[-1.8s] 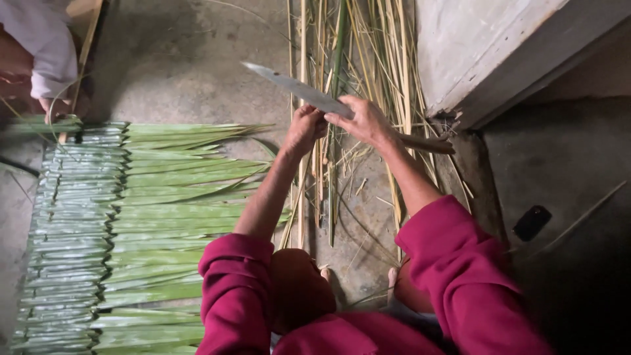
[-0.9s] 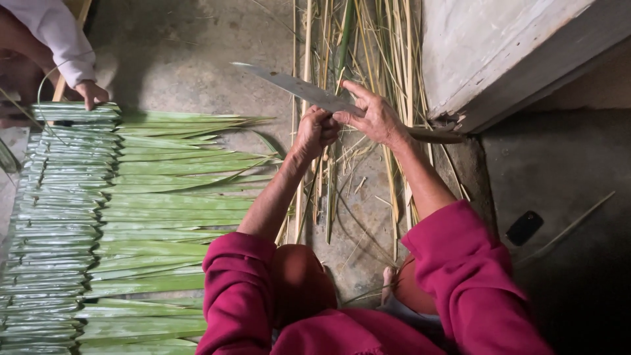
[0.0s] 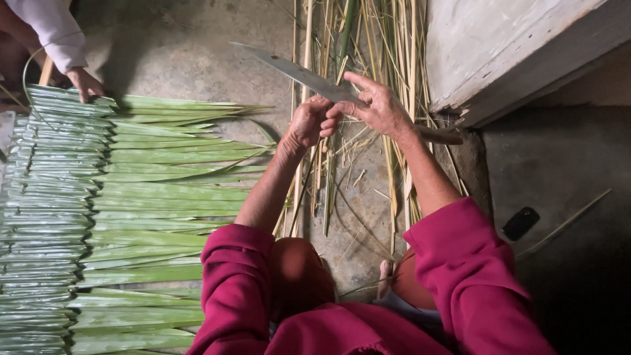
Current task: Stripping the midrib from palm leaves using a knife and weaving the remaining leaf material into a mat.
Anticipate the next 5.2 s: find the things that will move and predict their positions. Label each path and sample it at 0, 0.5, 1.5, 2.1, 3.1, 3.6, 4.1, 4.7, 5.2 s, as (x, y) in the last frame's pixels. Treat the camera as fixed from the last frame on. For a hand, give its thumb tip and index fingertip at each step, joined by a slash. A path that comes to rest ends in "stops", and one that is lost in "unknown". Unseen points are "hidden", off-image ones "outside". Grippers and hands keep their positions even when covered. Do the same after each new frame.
long knife with wooden handle: (335, 94) (338, 101) (332, 97) (337, 98) (347, 98) (349, 98) (382, 71) (348, 101) (341, 101)
left hand: (329, 101)/(334, 97) (329, 104)/(332, 116) (330, 104)/(336, 109) (335, 105)/(338, 113) (332, 102)/(341, 114) (333, 104)/(340, 121) (332, 113)/(336, 123) (333, 107)/(331, 96) (327, 113)/(332, 112)
right hand: (336, 106)/(342, 73) (332, 110)/(338, 81) (334, 109)/(337, 78) (338, 108)/(340, 78) (337, 106)/(354, 57) (345, 108)/(352, 64) (382, 82)/(387, 57) (339, 107)/(351, 64) (332, 114)/(352, 55)

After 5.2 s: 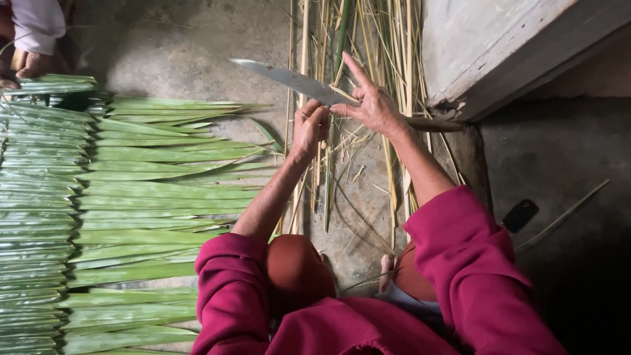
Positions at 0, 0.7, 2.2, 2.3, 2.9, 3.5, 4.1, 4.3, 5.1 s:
long knife with wooden handle: (338, 99) (338, 95) (338, 95) (333, 94) (334, 93) (356, 73) (334, 93) stops
thin palm midrib strip: (324, 107) (325, 103) (321, 101) (321, 101) (326, 100) (338, 102) (326, 100) stops
left hand: (324, 112)/(329, 110) (322, 97)/(327, 113) (316, 91)/(317, 92) (321, 93)/(321, 97) (326, 96)/(323, 106) (338, 103)/(344, 110) (329, 97)/(333, 90) (331, 97)/(332, 75) (328, 96)/(333, 71)
right hand: (329, 112)/(348, 52) (330, 104)/(346, 51) (332, 103)/(347, 53) (333, 105)/(342, 60) (338, 104)/(336, 71) (354, 83)/(358, 61) (335, 102)/(343, 59) (336, 102)/(344, 56) (331, 99)/(351, 42)

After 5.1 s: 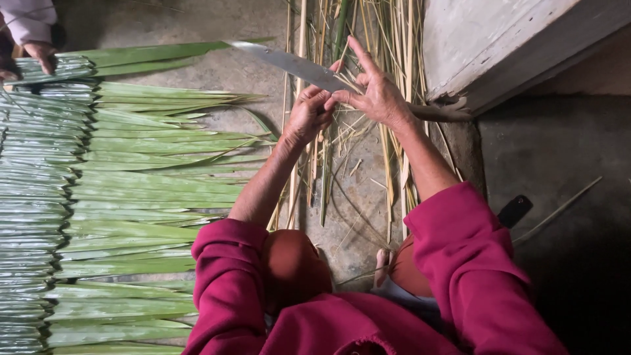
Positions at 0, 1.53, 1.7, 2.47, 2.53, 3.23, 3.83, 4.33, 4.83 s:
long knife with wooden handle: (337, 85) (340, 82) (341, 82) (383, 43) (375, 58) (368, 87) (366, 76) (357, 68) (335, 88)
thin palm midrib strip: (328, 95) (329, 90) (329, 91) (340, 118) (332, 107) (315, 100) (314, 90) (322, 82) (320, 93)
left hand: (329, 91)/(334, 66) (327, 93)/(335, 78) (327, 92)/(335, 76) (334, 109)/(345, 93) (331, 112)/(338, 93) (329, 97)/(322, 88) (312, 83)/(318, 83) (319, 79)/(328, 75) (314, 88)/(317, 85)
right hand: (331, 94)/(354, 37) (338, 92)/(349, 43) (336, 90)/(350, 41) (370, 61)/(373, 36) (373, 63)/(381, 35) (359, 98)/(368, 93) (364, 82)/(367, 91) (352, 70)/(361, 81) (331, 93)/(340, 66)

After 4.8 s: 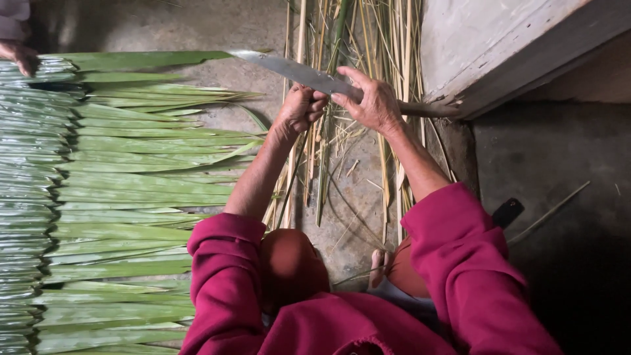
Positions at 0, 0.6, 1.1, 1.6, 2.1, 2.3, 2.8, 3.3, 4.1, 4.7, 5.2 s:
long knife with wooden handle: (337, 88) (330, 89) (329, 86) (333, 81) (339, 80) (345, 72) (381, 52) (340, 80) (347, 74) (380, 60) (341, 81)
thin palm midrib strip: (321, 93) (321, 97) (323, 93) (325, 90) (330, 90) (335, 87) (338, 102) (330, 87) (337, 86) (341, 91) (330, 87)
left hand: (316, 88)/(319, 84) (321, 91)/(326, 82) (328, 88)/(332, 80) (329, 88)/(331, 80) (333, 91)/(335, 77) (336, 93)/(339, 83) (337, 106)/(341, 97) (334, 87)/(336, 75) (338, 92)/(338, 79) (339, 99)/(342, 92) (333, 88)/(336, 82)
right hand: (333, 93)/(342, 66) (328, 96)/(339, 66) (335, 95)/(339, 66) (337, 95)/(336, 66) (341, 90)/(343, 67) (347, 86)/(347, 63) (374, 64)/(375, 42) (341, 89)/(343, 58) (348, 83)/(351, 62) (377, 68)/(378, 48) (342, 89)/(341, 62)

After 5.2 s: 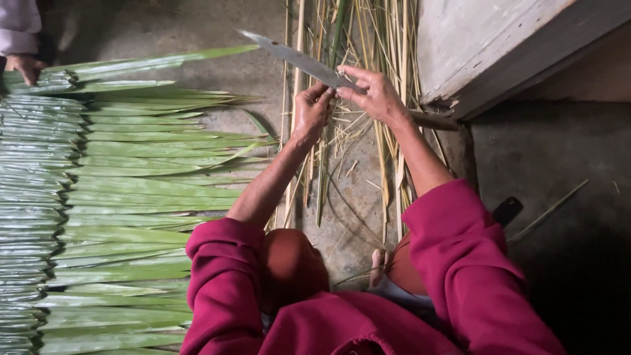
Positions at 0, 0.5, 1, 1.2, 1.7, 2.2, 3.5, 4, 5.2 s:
long knife with wooden handle: (341, 84) (354, 72) (365, 69) (372, 87) (364, 69) (344, 74) (338, 83) stops
thin palm midrib strip: (330, 90) (340, 94) (325, 92) (319, 92) (326, 80) (328, 77) (327, 87) stops
left hand: (333, 92)/(336, 85) (340, 101)/(344, 91) (325, 96)/(329, 89) (316, 86)/(325, 84) (324, 82)/(328, 75) (328, 79)/(331, 73) (332, 89)/(335, 81) (333, 89)/(335, 83) (332, 89)/(336, 88)
right hand: (342, 93)/(341, 65) (358, 82)/(356, 61) (367, 78)/(366, 62) (368, 81)/(369, 75) (368, 72)/(366, 66) (341, 82)/(349, 55) (337, 90)/(339, 62) (338, 90)/(339, 65) (336, 89)/(338, 68)

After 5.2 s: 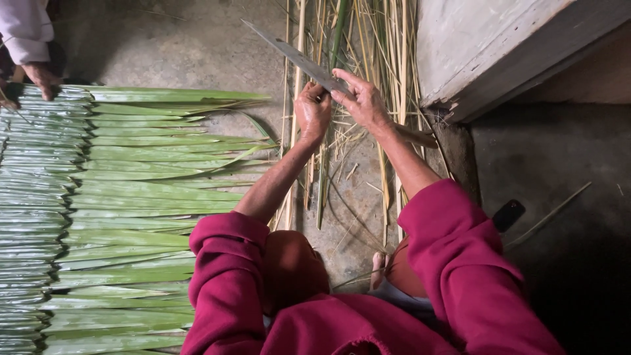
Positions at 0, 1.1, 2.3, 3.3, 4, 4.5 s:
long knife with wooden handle: (337, 87) (362, 70) (331, 84) (355, 68) (361, 108) (347, 106)
thin palm midrib strip: (324, 93) (320, 99) (323, 93) (322, 92) (325, 123) (325, 122)
left hand: (329, 92)/(334, 92) (328, 103)/(333, 96) (320, 89)/(317, 91) (318, 90)/(326, 89) (323, 120)/(332, 120) (325, 122)/(323, 119)
right hand: (334, 92)/(335, 72) (365, 77)/(364, 63) (330, 89)/(329, 68) (362, 73)/(354, 72) (352, 98)/(355, 93) (342, 103)/(342, 93)

